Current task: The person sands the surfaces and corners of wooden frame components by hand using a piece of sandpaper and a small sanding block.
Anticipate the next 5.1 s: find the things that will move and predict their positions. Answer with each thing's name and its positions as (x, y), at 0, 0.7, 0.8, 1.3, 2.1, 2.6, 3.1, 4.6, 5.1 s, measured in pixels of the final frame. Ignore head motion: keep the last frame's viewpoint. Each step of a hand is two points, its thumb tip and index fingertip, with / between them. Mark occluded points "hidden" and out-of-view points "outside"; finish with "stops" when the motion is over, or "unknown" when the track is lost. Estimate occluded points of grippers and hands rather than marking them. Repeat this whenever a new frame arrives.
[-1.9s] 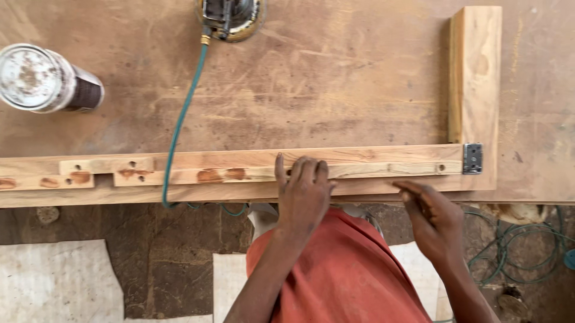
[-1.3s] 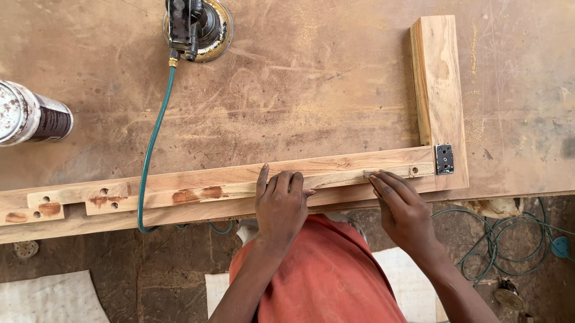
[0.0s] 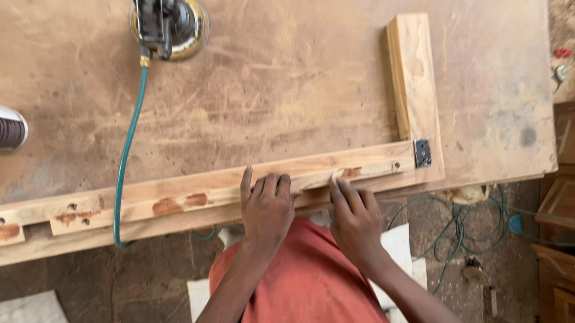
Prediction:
small flat gray-brown sanding piece (scraper): (336, 177) (363, 156) (350, 154) (358, 157) (412, 176) (402, 169) (416, 175) (299, 206) (298, 207)
left hand: (299, 190)/(286, 178) (299, 191)/(287, 180) (299, 190)/(287, 181) (298, 193)/(288, 180) (298, 192)/(289, 178) (298, 191)/(288, 178) (298, 194)/(288, 181) (208, 231)/(197, 217) (160, 255)/(148, 241)
right hand: (345, 200)/(339, 183) (365, 157)/(358, 153) (353, 147)/(348, 145) (362, 151)/(354, 151) (418, 178)/(420, 167) (403, 171)/(405, 173) (415, 175)/(416, 170) (299, 211)/(300, 199) (298, 209)/(298, 198)

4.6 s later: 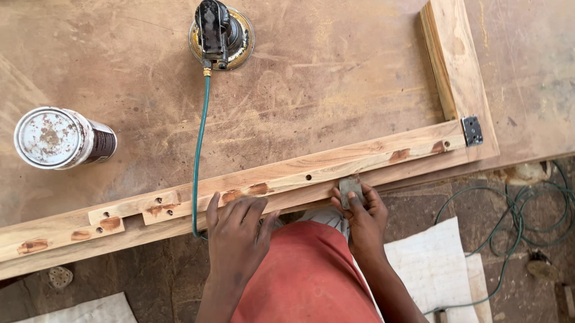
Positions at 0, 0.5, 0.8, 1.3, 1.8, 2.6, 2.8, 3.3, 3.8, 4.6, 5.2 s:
small flat gray-brown sanding piece (scraper): (350, 189) (350, 190) (325, 192) (352, 191) (346, 201) (497, 185) (490, 170) (490, 158) (483, 151) (477, 154) (484, 166)
left hand: (275, 214)/(264, 202) (236, 238)/(225, 226) (239, 238)/(229, 227) (235, 247)/(226, 237) (247, 245)/(239, 234) (378, 174)/(371, 162) (415, 151)/(404, 140) (395, 135)/(387, 135) (387, 140)/(383, 140) (390, 139)/(383, 140) (385, 137)/(383, 139)
right hand: (351, 194)/(350, 183) (350, 191)/(348, 182) (325, 196)/(324, 190) (353, 193)/(353, 182) (347, 207)/(347, 192) (500, 185)/(505, 175) (497, 175)/(493, 161) (493, 160)/(495, 153) (483, 159)/(486, 149) (482, 163)/(486, 152) (492, 166)/(492, 161)

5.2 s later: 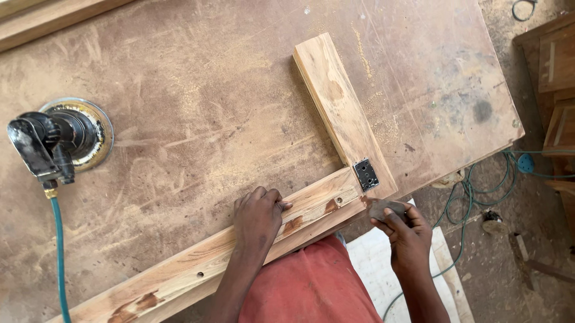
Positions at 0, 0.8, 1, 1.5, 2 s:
small flat gray-brown sanding piece (scraper): (382, 210) (383, 127) (350, 116) (351, 115) (327, 152)
left hand: (279, 203)/(279, 202) (290, 202)/(280, 207) (289, 202)/(279, 206) (290, 202)/(280, 205) (88, 284)/(87, 289)
right hand: (388, 211)/(389, 203) (392, 131)/(387, 121) (362, 123)/(351, 115) (368, 123)/(354, 117) (333, 149)/(332, 139)

